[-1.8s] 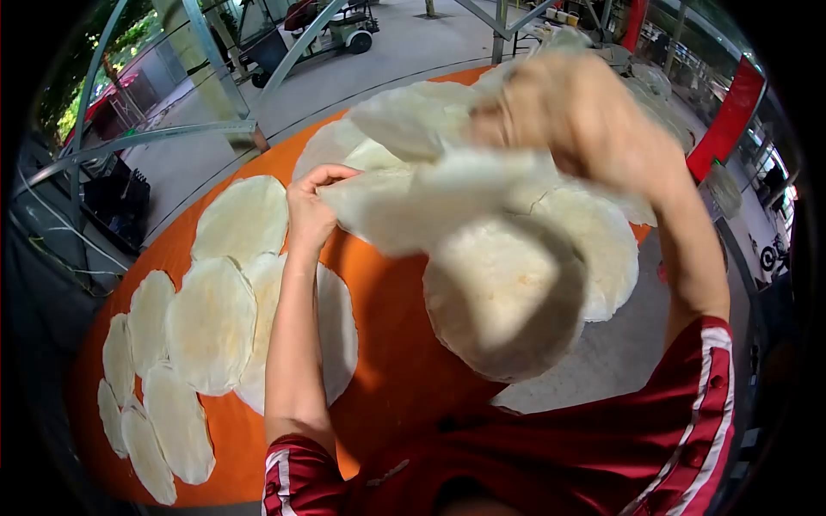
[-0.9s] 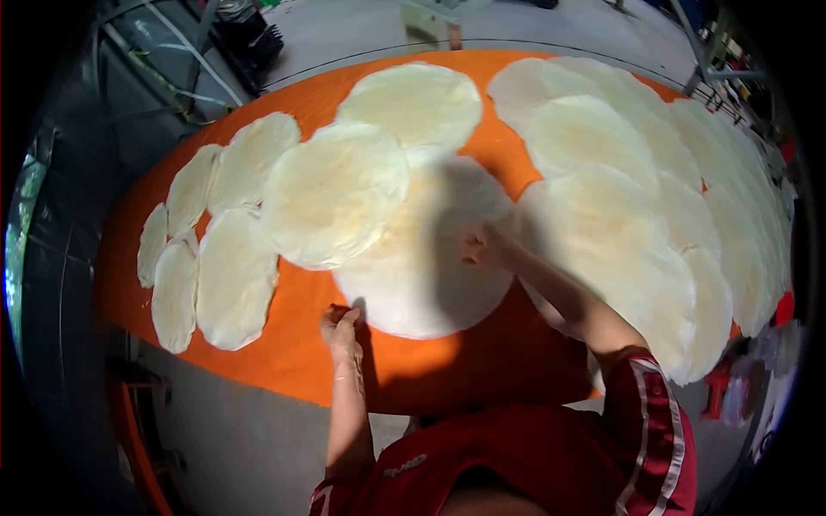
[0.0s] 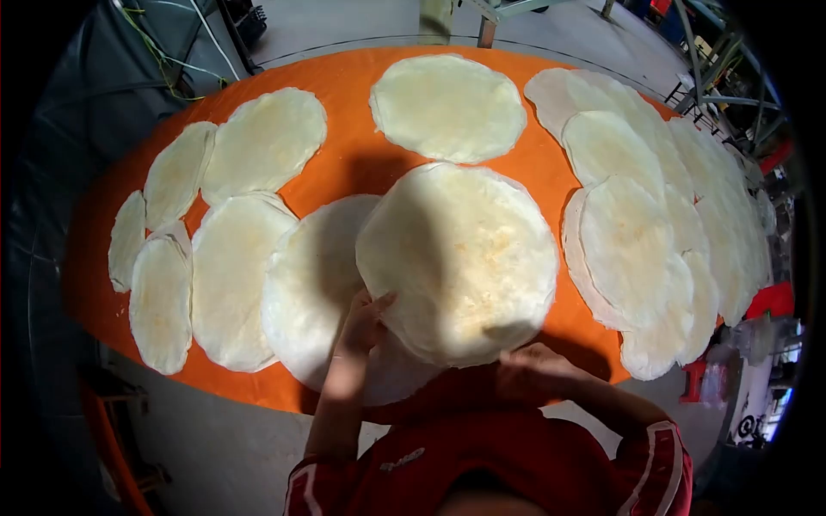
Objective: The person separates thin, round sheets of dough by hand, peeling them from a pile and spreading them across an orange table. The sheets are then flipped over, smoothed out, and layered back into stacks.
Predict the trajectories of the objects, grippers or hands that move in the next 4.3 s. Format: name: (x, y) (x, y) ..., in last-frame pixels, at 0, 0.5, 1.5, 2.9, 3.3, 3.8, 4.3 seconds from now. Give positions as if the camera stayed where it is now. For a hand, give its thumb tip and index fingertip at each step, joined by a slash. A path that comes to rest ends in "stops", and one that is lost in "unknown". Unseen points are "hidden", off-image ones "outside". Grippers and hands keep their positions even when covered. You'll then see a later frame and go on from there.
stack of round dough sheets: (457, 262) (472, 258) (430, 273) hidden hidden hidden hidden
stack of round dough sheets: (448, 108) (448, 108) (448, 108) (448, 108) (447, 101) (449, 198) (440, 215)
round dough sheet: hidden hidden (629, 204) (588, 223) hidden hidden hidden
left hand: (390, 295)/(397, 281) (428, 303)/(430, 252) (350, 306)/(356, 296) (358, 339)/(359, 323) (372, 328)/(372, 312) (438, 208)/(423, 187) (406, 240)/(397, 226)
right hand: (505, 362)/(498, 361) (449, 323)/(453, 255) (707, 206)/(707, 206) (534, 216)/(528, 195) (487, 129)/(479, 121) (458, 236)/(449, 215) (475, 193)/(474, 186)

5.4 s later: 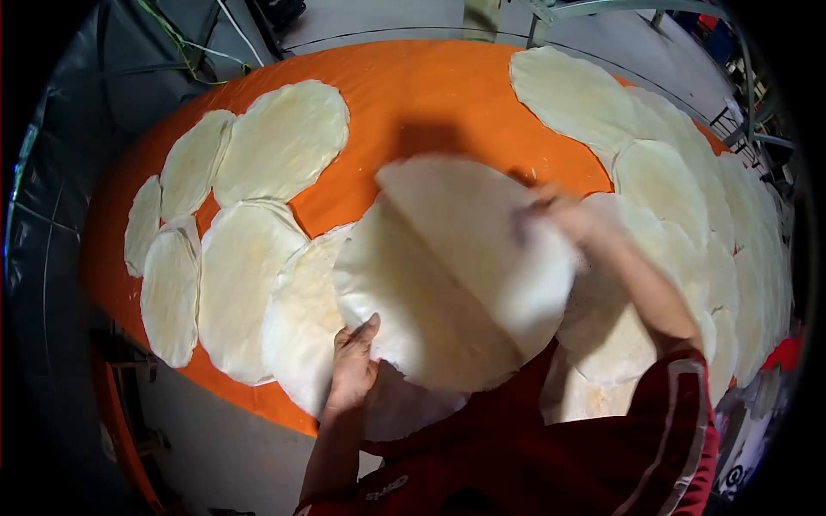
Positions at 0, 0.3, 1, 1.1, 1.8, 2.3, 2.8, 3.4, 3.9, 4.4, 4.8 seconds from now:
stack of round dough sheets: (439, 290) (449, 280) (443, 293) (426, 302) (446, 280) (571, 178) hidden hidden hidden hidden hidden
stack of round dough sheets: (323, 342) (323, 342) (323, 342) (323, 342) (323, 342) (371, 340) (319, 369) (354, 346) (344, 367) (457, 307) hidden
round dough sheet: (478, 245) (649, 92) (586, 141) hidden hidden hidden hidden hidden hidden hidden hidden
round dough sheet: hidden hidden (469, 252) (513, 201) (612, 157) hidden hidden hidden hidden hidden hidden
round dough sheet: hidden hidden hidden hidden hidden hidden hidden (542, 261) (540, 423) (540, 423) hidden
left hand: (376, 318)/(377, 315) (369, 333)/(368, 326) (368, 337)/(369, 335) (349, 348)/(350, 346) (344, 357)/(380, 336) (303, 398)/(290, 381) (281, 410)/(284, 375) (284, 368)/(293, 360) (245, 383)/(276, 380) (238, 393)/(250, 386) (242, 397)/(252, 391)
right hand: (535, 211)/(529, 208) (685, 38)/(695, 56) (510, 244)/(491, 245) (588, 163)/(586, 160) (426, 358)/(427, 350) (652, 280)/(636, 246) (284, 425)/(281, 373) (669, 396)/(660, 387) (345, 438)/(348, 412) (571, 491)/(563, 466) (269, 368)/(250, 357)

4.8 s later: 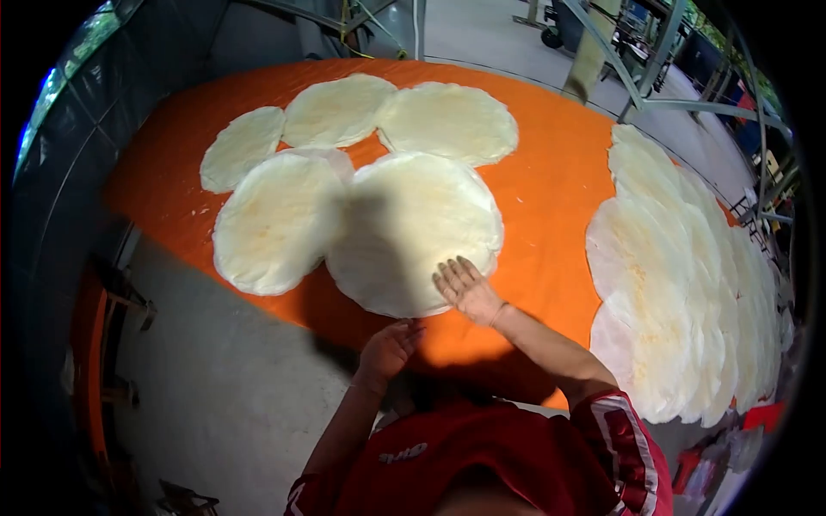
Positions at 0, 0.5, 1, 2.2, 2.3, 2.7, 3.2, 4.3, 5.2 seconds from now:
stack of round dough sheets: (414, 233) (453, 271) (460, 269) (456, 272) (459, 264) (545, 138) (567, 204) stops
stack of round dough sheets: (448, 124) (448, 124) (448, 124) (448, 124) (448, 124) (448, 124) (448, 124) (450, 249) (432, 258)
left hand: (398, 327)/(411, 322) (402, 306)/(393, 269) (422, 300)/(408, 267) (372, 276)/(408, 265) (387, 257)/(428, 250) (431, 259)/(452, 260) (387, 250)/(398, 251) (384, 208)/(388, 187) (382, 255)/(379, 248)
right hand: (467, 289)/(452, 274) (476, 371)/(463, 301) (451, 306)/(452, 312) (565, 128)/(570, 131) (507, 220)/(514, 225) (646, 128)/(640, 121) (506, 213)/(502, 203) (376, 241)/(404, 188) (407, 230)/(413, 217)

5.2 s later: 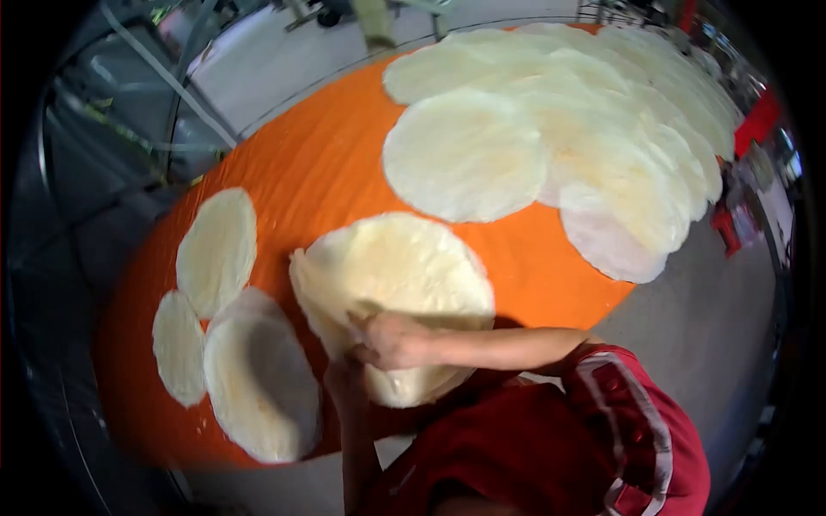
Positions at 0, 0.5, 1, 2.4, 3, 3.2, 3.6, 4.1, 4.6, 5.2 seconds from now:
stack of round dough sheets: (394, 303) (377, 331) (356, 331) (294, 337) (321, 352) (324, 345) (324, 343) (310, 343) (299, 160) (358, 192)
round dough sheet: hidden (580, 143) (553, 243) stops
round dough sheet: hidden hidden hidden hidden (412, 231) (366, 152) (320, 163) (288, 188) hidden hidden
left hand: (358, 361)/(350, 355) (303, 396)/(295, 380) (313, 359)/(311, 337) (243, 374)/(250, 357) (265, 391)/(271, 384) (266, 395)/(272, 383) (272, 407)/(281, 392) (242, 413)/(269, 387) (267, 420)/(265, 407) (274, 462)/(271, 460)
right hand: (357, 340)/(351, 321) (636, 109)/(616, 105) (321, 387)/(327, 321) (254, 291)/(251, 277) (401, 120)/(401, 119) (318, 59)/(314, 60) (295, 103)/(282, 103) (291, 328)/(262, 296) (232, 152)/(221, 148) (307, 387)/(277, 373)

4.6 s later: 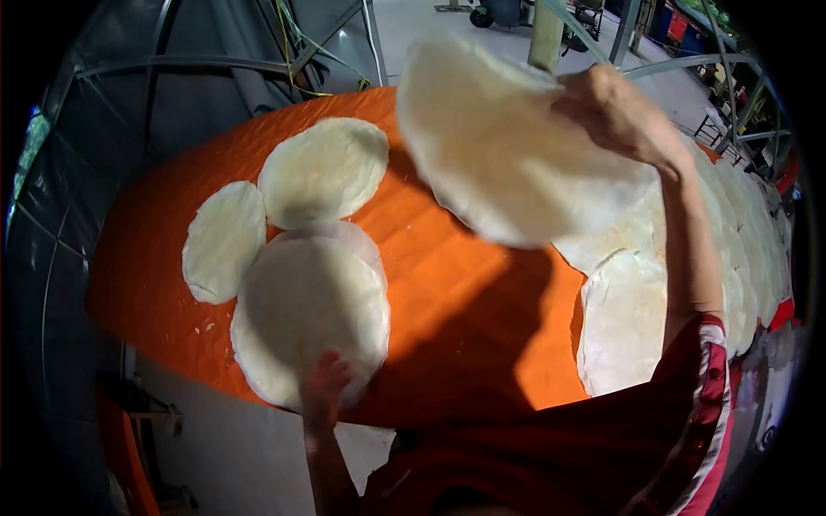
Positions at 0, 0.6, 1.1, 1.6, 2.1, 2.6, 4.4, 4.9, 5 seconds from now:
stack of round dough sheets: (516, 142) (504, 195) (504, 195) (504, 195) (504, 195) (504, 195) (504, 195) hidden hidden
stack of round dough sheets: (310, 319) (309, 323) (319, 345) (312, 345) (310, 342) (309, 331) (290, 327) (362, 96) (409, 77)
round dough sheet: hidden hidden hidden hidden (414, 274) (528, 321) hidden hidden hidden
left hand: (332, 368)/(330, 352) (275, 403)/(273, 400) (257, 394)/(260, 374) (259, 393)/(254, 367) (238, 373)/(240, 359) (226, 362)/(225, 343) (245, 375)/(247, 366) (287, 333)/(287, 326) (286, 325)/(282, 316)
right hand: (572, 114)/(555, 99) (389, 351)/(366, 323) (404, 401)/(368, 379) (280, 395)/(282, 375) (509, 232)/(503, 227) (467, 283)/(466, 275) (341, 337)/(334, 339) (434, 82)/(431, 82) (468, 85)/(468, 86)

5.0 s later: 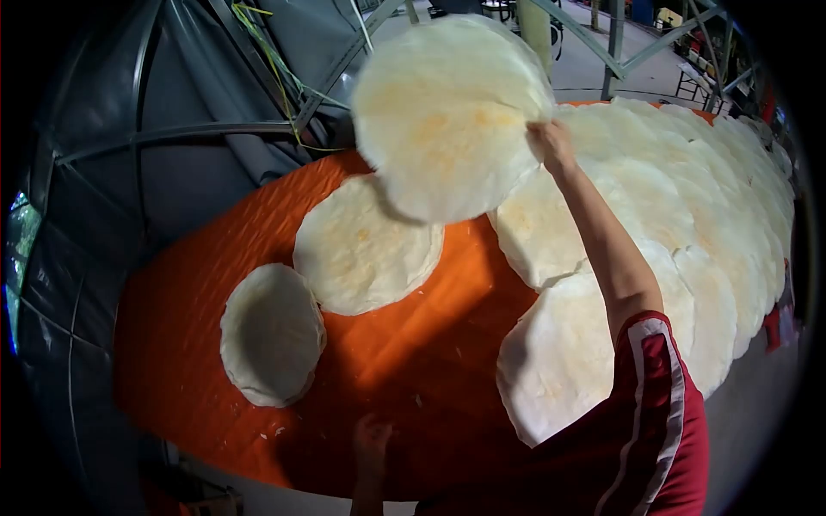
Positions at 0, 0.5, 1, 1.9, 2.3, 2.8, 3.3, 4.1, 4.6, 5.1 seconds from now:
stack of round dough sheets: (452, 119) (465, 160) (465, 160) (465, 160) (465, 160) hidden hidden hidden hidden hidden
stack of round dough sheets: (368, 248) (361, 243) (328, 292) (374, 326) (381, 327) (387, 377) (363, 378) (368, 399) (347, 438) (479, 386)
round dough sheet: hidden hidden hidden hidden hidden (434, 226) (419, 265) hidden hidden hidden
round dough sheet: hidden hidden hidden hidden hidden hidden hidden (422, 266) (475, 302) hidden
left hand: (388, 425)/(376, 414) (379, 401)/(373, 396) (316, 381)/(348, 359) (364, 357)/(355, 330) (365, 361)/(355, 337) (334, 425)/(334, 412) (344, 413)/(334, 392) (318, 451)/(327, 445) (283, 446)/(273, 421) (401, 402)/(398, 378)
right hand: (532, 123)/(530, 124) (431, 225)/(439, 229) (402, 288)/(402, 281) (382, 361)/(387, 339) (393, 345)/(395, 343) (523, 148)/(516, 148) (394, 379)/(382, 321) (474, 193)/(456, 186) (486, 384)/(486, 377) (665, 310)/(664, 290)

